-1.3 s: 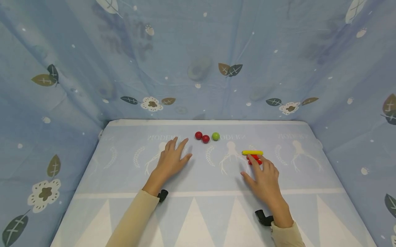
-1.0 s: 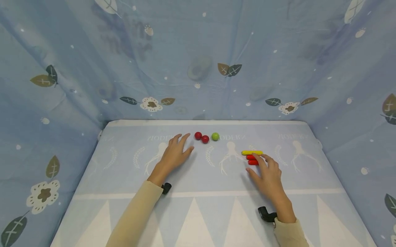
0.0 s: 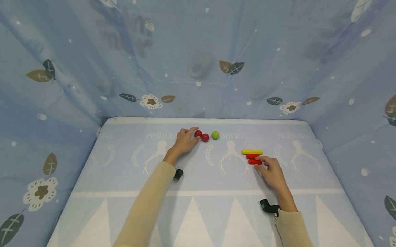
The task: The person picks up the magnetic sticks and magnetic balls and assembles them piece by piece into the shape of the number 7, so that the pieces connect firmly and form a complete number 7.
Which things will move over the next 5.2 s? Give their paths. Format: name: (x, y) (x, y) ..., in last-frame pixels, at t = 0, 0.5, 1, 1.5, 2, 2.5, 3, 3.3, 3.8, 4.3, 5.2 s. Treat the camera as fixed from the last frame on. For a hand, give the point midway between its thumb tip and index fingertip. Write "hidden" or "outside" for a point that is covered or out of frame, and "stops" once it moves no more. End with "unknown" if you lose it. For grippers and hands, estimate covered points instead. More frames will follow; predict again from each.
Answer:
red magnetic ball: (198, 134) (197, 134) (197, 134) (189, 137) (182, 155) (182, 165) (182, 165) (183, 165) (183, 164) (182, 161) (182, 157)
short red magnetic stick: (255, 162) (255, 163) (255, 164) (252, 164) (231, 165) (221, 163) (213, 163) (208, 162) (200, 162) (197, 160) (193, 157)
left hand: (197, 132) (196, 133) (195, 134) (189, 137) (182, 156) (182, 165) (183, 166) (183, 165) (183, 165) (182, 161) (182, 157)
right hand: (255, 163) (254, 165) (255, 166) (252, 166) (231, 167) (220, 165) (212, 165) (206, 164) (198, 164) (195, 162) (191, 158)

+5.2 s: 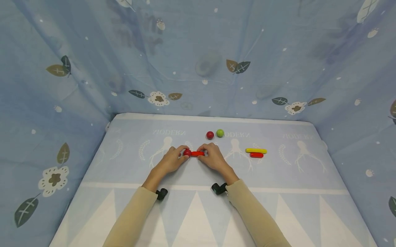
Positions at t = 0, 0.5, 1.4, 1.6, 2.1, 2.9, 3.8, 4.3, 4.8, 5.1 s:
green magnetic ball: (220, 133) (220, 133) (220, 133) (220, 132) (220, 133) (217, 140) (210, 151) stops
right hand: (196, 154) (197, 154) (220, 131) (219, 132) (219, 132) (216, 140) (208, 152) (207, 153) (207, 153) (210, 153)

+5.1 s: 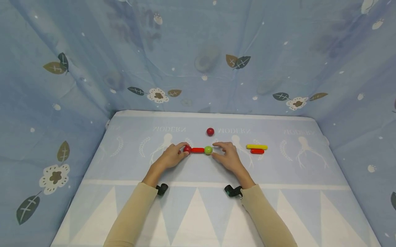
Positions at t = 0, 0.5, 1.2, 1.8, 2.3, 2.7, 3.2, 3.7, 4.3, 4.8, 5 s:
short red magnetic stick: (257, 151) (257, 151) (257, 151) (257, 151) (258, 153) (258, 153) (247, 155) (235, 156) (217, 162) (201, 169) (195, 173)
right hand: (210, 150) (231, 151) (255, 150) (258, 152) (258, 154) (258, 154) (246, 156) (235, 158) (217, 163) (200, 170) (194, 174)

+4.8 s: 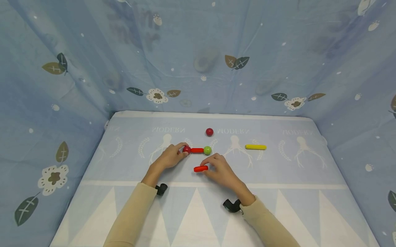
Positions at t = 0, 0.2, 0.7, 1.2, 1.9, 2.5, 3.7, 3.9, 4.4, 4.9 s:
short red magnetic stick: (200, 169) (194, 173) (187, 180) stops
right hand: (200, 170) (194, 175) (185, 182) (185, 182) (195, 177) (218, 165) (254, 143) (253, 144) stops

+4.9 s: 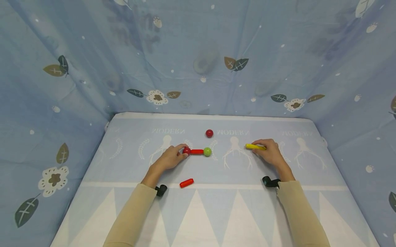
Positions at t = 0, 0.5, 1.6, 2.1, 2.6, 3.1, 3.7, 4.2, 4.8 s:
long yellow magnetic stick: (256, 147) (254, 146) (235, 151) (222, 156) (211, 163) (205, 166) (203, 165) stops
right hand: (251, 147) (250, 146) (233, 149) (221, 155) (211, 163) (204, 166) (201, 165) stops

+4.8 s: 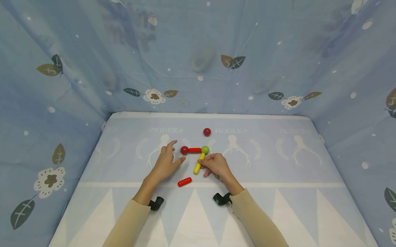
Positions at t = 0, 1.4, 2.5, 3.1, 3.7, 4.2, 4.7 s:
left hand: (179, 150) (186, 183) (191, 182) (187, 185) (185, 175) (185, 177) (190, 174)

